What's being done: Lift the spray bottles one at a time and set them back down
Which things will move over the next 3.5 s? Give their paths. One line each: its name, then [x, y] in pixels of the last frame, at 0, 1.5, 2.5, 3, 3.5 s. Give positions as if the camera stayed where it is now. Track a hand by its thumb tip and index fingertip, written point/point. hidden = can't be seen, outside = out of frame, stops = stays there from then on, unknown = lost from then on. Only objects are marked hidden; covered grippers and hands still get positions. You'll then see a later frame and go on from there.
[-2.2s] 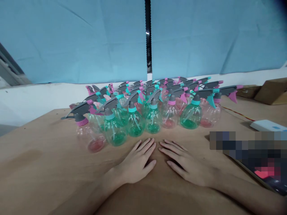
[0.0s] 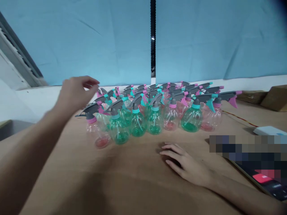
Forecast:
pale green spray bottle: [104, 112] hidden [162, 145] stops
right hand: [168, 162]/[159, 156] [180, 151]/[180, 129] [168, 172]/[170, 137] [167, 175]/[169, 138] [167, 175]/[170, 138]

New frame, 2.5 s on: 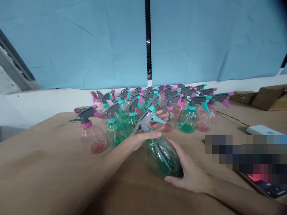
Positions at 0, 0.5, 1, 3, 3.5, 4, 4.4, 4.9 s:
pale green spray bottle: [159, 148] [160, 149] [159, 149] hidden [89, 146] [91, 139] [93, 137] [93, 135]
right hand: [166, 175]/[168, 140] [165, 179]/[167, 140] [165, 179]/[168, 141] [165, 188]/[157, 153] unknown

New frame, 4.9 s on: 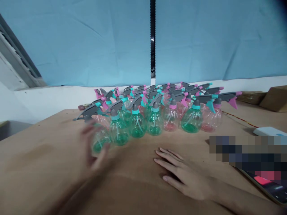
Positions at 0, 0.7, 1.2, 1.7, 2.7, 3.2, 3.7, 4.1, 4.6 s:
green spray bottle: hidden hidden hidden hidden [116, 106] [115, 106] [115, 105] [117, 92] hidden
right hand: [164, 179]/[154, 160] [166, 170]/[159, 152] stops

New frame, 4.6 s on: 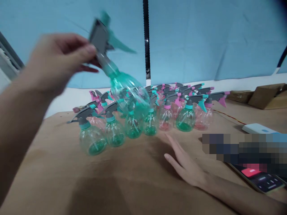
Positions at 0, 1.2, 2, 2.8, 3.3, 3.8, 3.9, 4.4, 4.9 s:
green spray bottle: hidden [155, 144] [155, 144] [156, 145] [156, 145] [157, 145] [157, 145] [114, 146] [113, 135]
right hand: [165, 157]/[166, 135] [163, 169]/[165, 136] [164, 169]/[165, 137] [165, 171]/[165, 138] [164, 172]/[165, 138] [162, 172]/[166, 136] [161, 172]/[165, 136] [162, 179]/[154, 148] [161, 178]/[154, 149]

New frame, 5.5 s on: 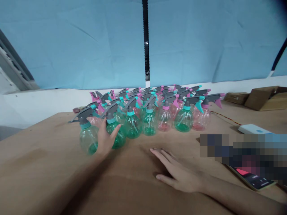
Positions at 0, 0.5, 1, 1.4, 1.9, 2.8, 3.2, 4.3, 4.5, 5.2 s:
pink spray bottle: hidden hidden hidden hidden hidden hidden hidden [131, 104] [130, 101] [144, 118]
left hand: [120, 124]/[111, 116] [121, 130]/[108, 117] [119, 131]/[116, 122] [147, 159]/[150, 143] [154, 161]/[153, 143] unknown
right hand: [159, 177]/[151, 151] [158, 179]/[149, 153] [159, 178]/[150, 155] [159, 171]/[153, 153] unknown

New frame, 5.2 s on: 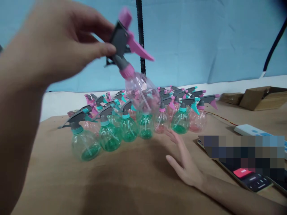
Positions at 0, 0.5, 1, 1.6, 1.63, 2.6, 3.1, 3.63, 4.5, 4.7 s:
pink spray bottle: [139, 121] [154, 142] [154, 145] [153, 147] [153, 147] [153, 147] [153, 147] [153, 148] [128, 141] [127, 138]
right hand: [167, 155]/[170, 131] [160, 164]/[163, 135] [160, 170]/[160, 138] [160, 173]/[160, 140] [160, 173]/[159, 140] [159, 175]/[159, 140] [159, 174]/[160, 140] [159, 175]/[160, 141] [156, 183]/[147, 156] [156, 184]/[147, 160]

